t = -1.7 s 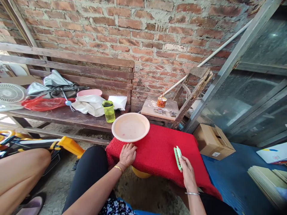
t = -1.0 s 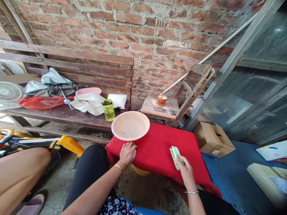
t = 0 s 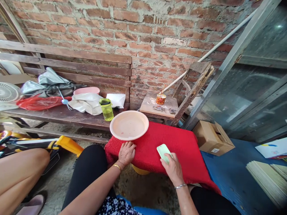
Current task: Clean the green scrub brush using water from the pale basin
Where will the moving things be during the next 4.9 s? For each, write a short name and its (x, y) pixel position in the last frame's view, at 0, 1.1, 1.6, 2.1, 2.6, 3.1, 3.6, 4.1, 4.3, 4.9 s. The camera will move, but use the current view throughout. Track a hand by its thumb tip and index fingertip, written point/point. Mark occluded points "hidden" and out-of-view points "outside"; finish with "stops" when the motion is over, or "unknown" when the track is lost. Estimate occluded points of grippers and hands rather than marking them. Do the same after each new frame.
green scrub brush: (165, 154) (173, 153) (189, 159) (154, 150) (152, 144) (164, 141) (184, 145) (161, 138) (178, 142) (171, 138)
right hand: (165, 158)/(166, 155) (169, 157)/(171, 154) (184, 159)/(187, 158) (153, 154)/(156, 150) (148, 146)/(153, 145) (159, 143)/(165, 143) (177, 144)/(182, 146) (156, 140)/(161, 139) (172, 141)/(176, 142) (166, 139)/(171, 140)

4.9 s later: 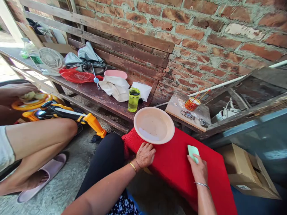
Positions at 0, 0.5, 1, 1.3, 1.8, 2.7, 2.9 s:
green scrub brush: (194, 155) (181, 146) (214, 166) (186, 144) (207, 156) (226, 166) (224, 167)
right hand: (189, 154)/(192, 155) (178, 148)/(180, 147) (207, 164)/(210, 164) (183, 147)/(184, 145) (202, 157)/(204, 156) (221, 164)/(223, 165) (218, 165)/(218, 166)

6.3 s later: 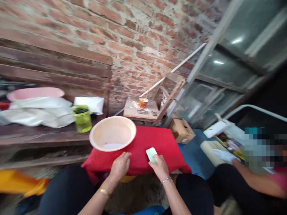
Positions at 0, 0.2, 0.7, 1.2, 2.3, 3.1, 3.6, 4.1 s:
green scrub brush: (152, 156) (153, 155) (157, 156) (148, 154) (133, 157) (135, 152) (164, 148) (139, 148)
right hand: (150, 162)/(151, 157) (149, 164)/(152, 158) (152, 164)/(156, 156) (145, 161)/(149, 157) (130, 163)/(132, 159) (132, 156)/(136, 152) (159, 150)/(166, 148) (135, 152)/(140, 148)

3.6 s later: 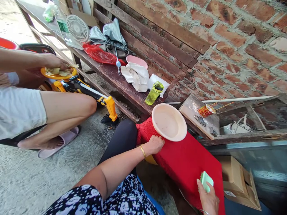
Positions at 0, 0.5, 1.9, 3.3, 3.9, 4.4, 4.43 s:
green scrub brush: (207, 182) (182, 155) (201, 169) (176, 158) (176, 158) (198, 176) (198, 177)
left hand: (161, 145)/(161, 145) (161, 145)/(160, 144) (161, 145)/(161, 144) (162, 146)/(161, 143) (165, 154)/(163, 147) stops
right hand: (200, 178)/(206, 183) (178, 155)/(181, 154) (196, 168)/(199, 170) (171, 162)/(175, 158) (173, 161)/(176, 156) (194, 177)/(199, 175) (194, 177)/(199, 175)

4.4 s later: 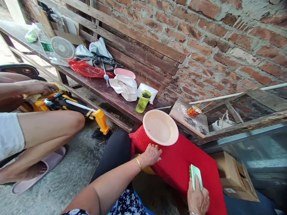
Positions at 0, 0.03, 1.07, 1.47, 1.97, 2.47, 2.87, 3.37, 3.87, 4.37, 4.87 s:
green scrub brush: (196, 178) (196, 178) (194, 174) (190, 174) (191, 177) (189, 174) (182, 170) (195, 175) (169, 161) (208, 182) (169, 157)
right hand: (192, 180)/(197, 177) (192, 179)/(197, 176) (195, 175)/(191, 172) (198, 173)/(190, 175) (197, 179)/(202, 180) (185, 171)/(191, 174) (178, 169)/(184, 169) (192, 172)/(196, 175) (169, 161)/(173, 159) (204, 176)/(208, 180) (168, 159)/(172, 155)

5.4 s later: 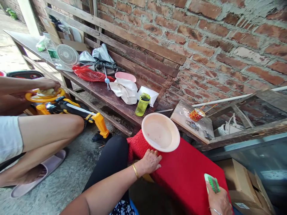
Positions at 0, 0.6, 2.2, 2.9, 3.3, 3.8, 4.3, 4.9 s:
green scrub brush: (212, 185) (173, 158) (207, 185) stops
right hand: (208, 178)/(211, 182) (171, 159)/(175, 156) (205, 181)/(210, 185) stops

